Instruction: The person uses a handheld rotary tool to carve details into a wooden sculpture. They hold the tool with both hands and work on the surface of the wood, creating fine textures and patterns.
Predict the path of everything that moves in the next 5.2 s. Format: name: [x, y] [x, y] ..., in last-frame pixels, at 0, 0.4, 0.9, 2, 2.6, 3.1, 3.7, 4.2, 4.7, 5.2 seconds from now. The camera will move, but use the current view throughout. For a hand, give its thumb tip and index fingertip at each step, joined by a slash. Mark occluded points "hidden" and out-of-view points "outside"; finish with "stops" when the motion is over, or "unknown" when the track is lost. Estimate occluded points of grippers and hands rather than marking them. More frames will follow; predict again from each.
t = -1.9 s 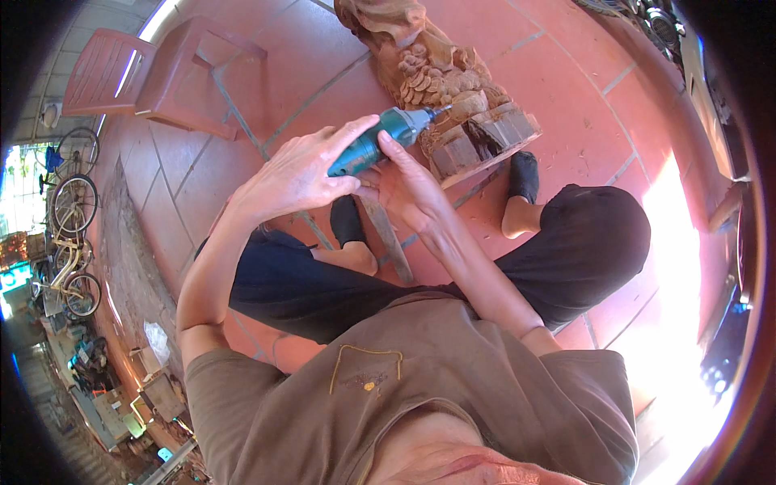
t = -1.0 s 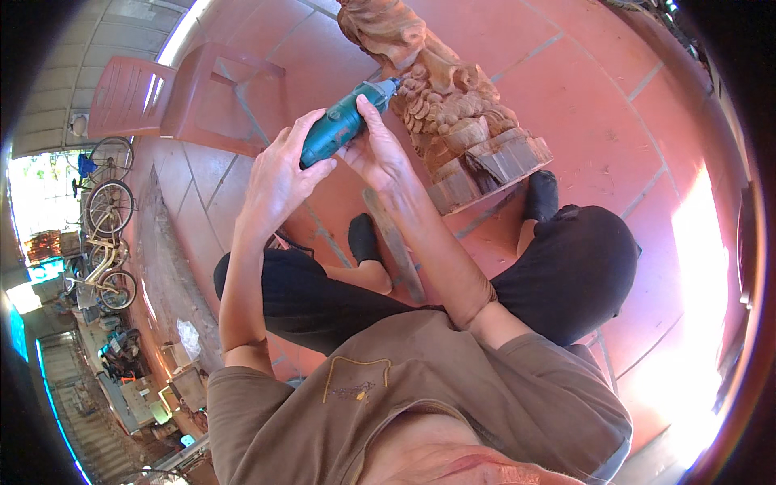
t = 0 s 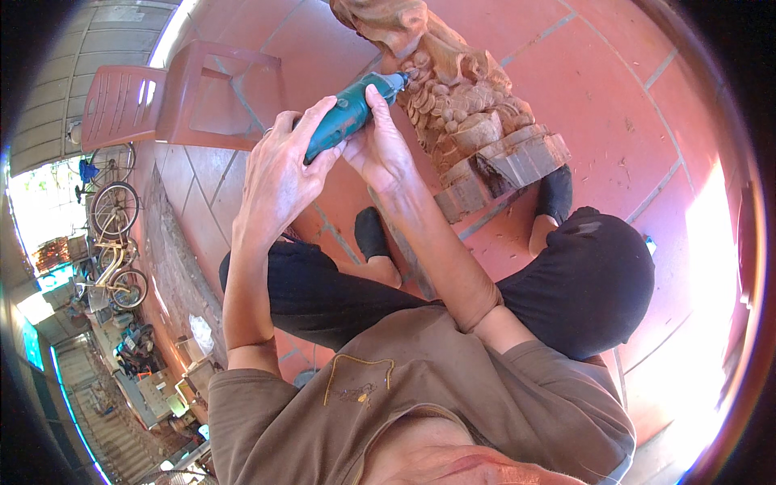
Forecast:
left hand: [330, 151]/[330, 99] [334, 152]/[335, 98] [332, 156]/[332, 103] [327, 163]/[327, 110] [325, 162]/[323, 111] [322, 164]/[322, 111] [326, 164]/[323, 112] [327, 164]/[322, 113] [336, 153]/[338, 100] [343, 143]/[348, 92]
right hand: [374, 86]/[351, 94] [377, 86]/[351, 93] [375, 90]/[350, 98] [370, 98]/[346, 104] [367, 99]/[342, 106] [363, 98]/[339, 108] [363, 97]/[337, 106] [364, 98]/[338, 107] [380, 88]/[353, 95] [391, 81]/[356, 86]

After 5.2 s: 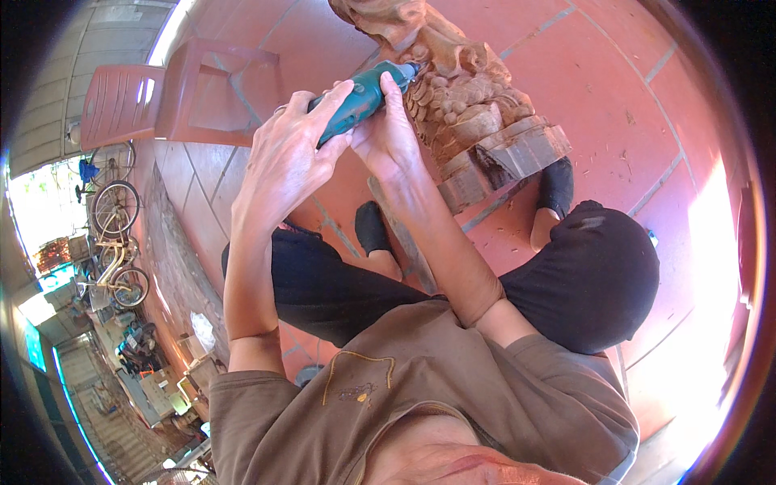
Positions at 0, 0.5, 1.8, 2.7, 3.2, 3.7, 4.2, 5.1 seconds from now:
teal rotary carving tool: [361, 98] [358, 105] [346, 117] [349, 125] [349, 123] [364, 134] [410, 126] [361, 174]
left hand: [341, 136]/[345, 84] [336, 147]/[343, 91] [328, 156]/[324, 106] [330, 177]/[325, 117] [326, 178]/[322, 120] [330, 208]/[323, 140] [315, 223]/[316, 179] [308, 232]/[303, 199]
right hand: [389, 73]/[354, 79] [386, 79]/[352, 86] [368, 90]/[341, 100] [368, 95]/[344, 103] [369, 92]/[350, 100] [390, 86]/[369, 91] [451, 85]/[413, 81] [396, 118]/[368, 116]

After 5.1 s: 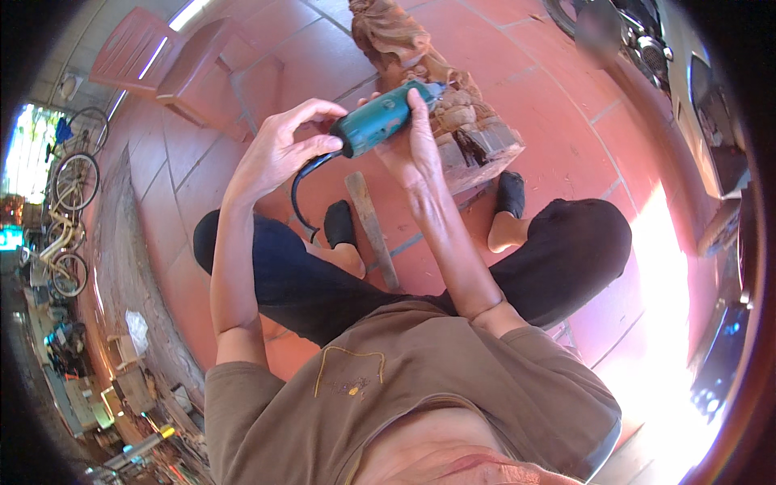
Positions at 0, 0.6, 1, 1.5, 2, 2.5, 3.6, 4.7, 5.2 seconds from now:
teal rotary carving tool: [383, 118] [378, 120] [365, 120] [355, 154] [353, 174] [326, 173] [363, 217] stops
left hand: [340, 141]/[343, 116] [333, 154]/[332, 124] [347, 171]/[343, 104] [328, 200]/[338, 132] [321, 209]/[345, 150] [286, 204]/[320, 147] [346, 257]/[346, 200] [345, 248]/[353, 192] [347, 246]/[354, 190]
right hand: [414, 90]/[387, 93] [400, 93]/[379, 97] [379, 102]/[366, 103] [344, 146]/[344, 144] [339, 176]/[333, 166] [316, 176]/[302, 166] [358, 224]/[341, 211] [359, 220]/[347, 209] [358, 219]/[348, 208]

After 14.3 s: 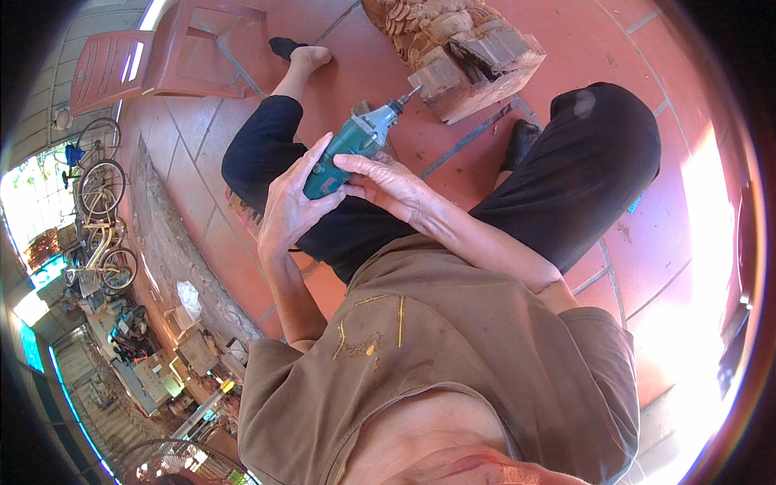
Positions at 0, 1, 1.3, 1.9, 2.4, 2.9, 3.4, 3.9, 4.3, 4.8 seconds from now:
teal rotary carving tool: [349, 148] [354, 159] [354, 157] [352, 159] [314, 153] [311, 153] [316, 152] [319, 152] stops
left hand: [339, 193]/[328, 134] [340, 203]/[333, 143] [342, 202]/[333, 142] [342, 202]/[332, 144] [326, 195]/[296, 157] [322, 191]/[296, 158] [325, 190]/[300, 156] stops
right hand: [339, 159]/[333, 149] [343, 170]/[337, 158] [343, 169]/[337, 156] [340, 172]/[335, 160] [400, 112]/[392, 124] [438, 94]/[434, 108] [442, 97]/[433, 107] [440, 96]/[448, 93] [435, 99]/[440, 95] [439, 94]/[438, 93]

